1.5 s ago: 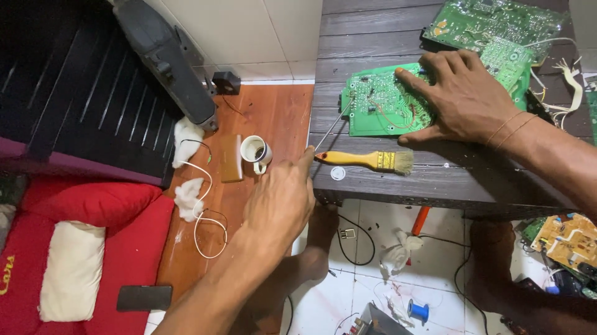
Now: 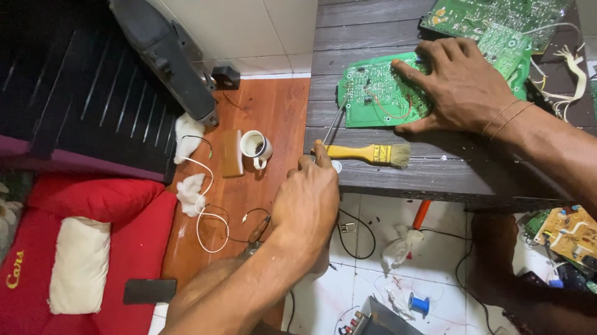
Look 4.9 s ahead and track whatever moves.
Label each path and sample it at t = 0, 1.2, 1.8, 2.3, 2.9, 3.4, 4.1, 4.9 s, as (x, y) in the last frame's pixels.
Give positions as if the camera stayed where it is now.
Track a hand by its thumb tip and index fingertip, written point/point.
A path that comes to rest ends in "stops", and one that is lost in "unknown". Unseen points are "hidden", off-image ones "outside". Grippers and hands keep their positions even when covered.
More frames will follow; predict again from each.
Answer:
left hand: (314, 179)/(313, 142) (318, 177)/(315, 137) (319, 172)/(318, 135) (304, 170)/(306, 137) (315, 163)/(312, 133) stops

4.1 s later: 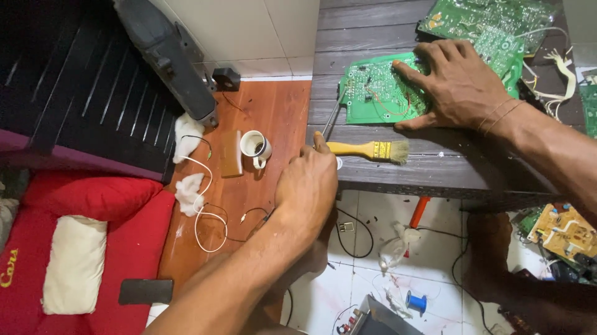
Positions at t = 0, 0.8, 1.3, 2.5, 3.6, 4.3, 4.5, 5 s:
screwdriver with yellow and black handle: (322, 135) (322, 137) (319, 132) (325, 135) (329, 131) (326, 129) (324, 122) (326, 121)
left hand: (315, 163)/(313, 133) (312, 160)/(314, 151) (309, 158)/(308, 127) (319, 163)/(314, 133) (319, 154)/(316, 135) (314, 154)/(317, 151) (309, 146)/(313, 140) (313, 138)/(324, 136)

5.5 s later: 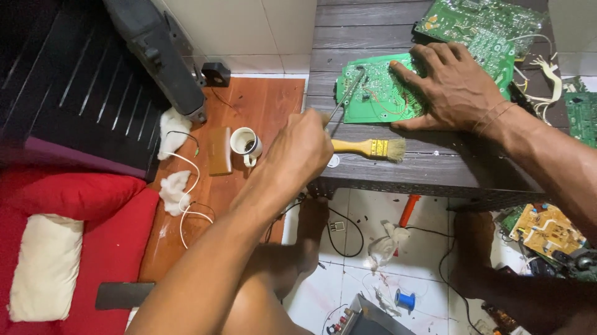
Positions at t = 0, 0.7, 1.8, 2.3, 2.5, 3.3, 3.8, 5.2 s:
screwdriver with yellow and black handle: (326, 121) (331, 126) (326, 127) (321, 126) (323, 127) (325, 130) (325, 131) (337, 140)
left hand: (321, 134)/(324, 123) (316, 154)/(319, 158) (314, 155)/(315, 160) (310, 151)/(309, 158) (316, 152)/(316, 158) (317, 160)/(317, 166) (316, 163)/(318, 165) (327, 164)/(326, 171)

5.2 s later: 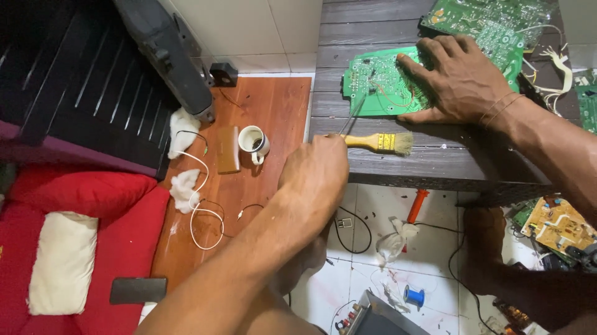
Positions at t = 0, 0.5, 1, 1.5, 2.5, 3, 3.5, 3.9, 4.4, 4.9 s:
screwdriver with yellow and black handle: (340, 134) (341, 124) (363, 115) (382, 109) (344, 76) (359, 64) stops
paintbrush with yellow handle: (368, 141) (368, 141) (368, 141) (368, 141) (368, 141) (381, 141) (346, 89) (347, 92) (351, 95) (348, 72)
left hand: (330, 159)/(330, 167) (322, 159)/(324, 162) (345, 149)/(346, 150) (340, 149)/(340, 152) (342, 110)/(338, 103) (365, 150)/(354, 137) (346, 95)/(323, 105) (337, 99)/(345, 90) (359, 98)/(328, 97) (329, 94)/(356, 68)
right hand: (403, 121)/(400, 52) (404, 126)/(404, 48) (407, 130)/(410, 42) (402, 130)/(407, 49) stops

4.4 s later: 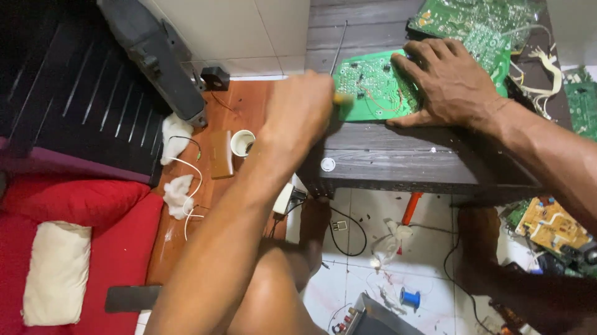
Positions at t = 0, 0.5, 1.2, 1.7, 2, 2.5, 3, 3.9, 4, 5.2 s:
screwdriver with yellow and black handle: (332, 71) (332, 71) (332, 71) (332, 71) (332, 71) (332, 71) (332, 71) (279, 122) (278, 133) (297, 134)
paintbrush with yellow handle: (336, 99) (333, 75) (340, 87) (333, 78) (342, 96) (357, 145) (375, 146) stops
left hand: (345, 101)/(315, 100) (315, 98)/(341, 70) (319, 98)/(318, 99) (316, 94)/(340, 75) (326, 117)/(326, 111) (334, 156)/(346, 144) (361, 157)/(377, 129) (279, 121)/(268, 127) (279, 129)/(268, 135) (300, 139)/(296, 146)

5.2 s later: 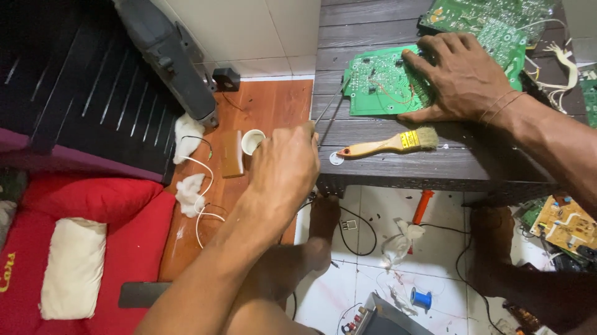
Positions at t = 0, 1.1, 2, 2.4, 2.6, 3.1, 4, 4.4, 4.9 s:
screwdriver with yellow and black handle: (314, 125) (318, 123) (323, 127) (325, 126) (327, 126) (329, 129) (326, 126) (332, 130) (335, 134)
left hand: (312, 136)/(307, 144) (309, 147)/(310, 149) (313, 148)/(309, 141) (315, 153)/(313, 125) (316, 152)/(312, 126) (317, 154)/(315, 128) (306, 152)/(309, 147) (314, 153)/(317, 151) (318, 154)/(321, 155)

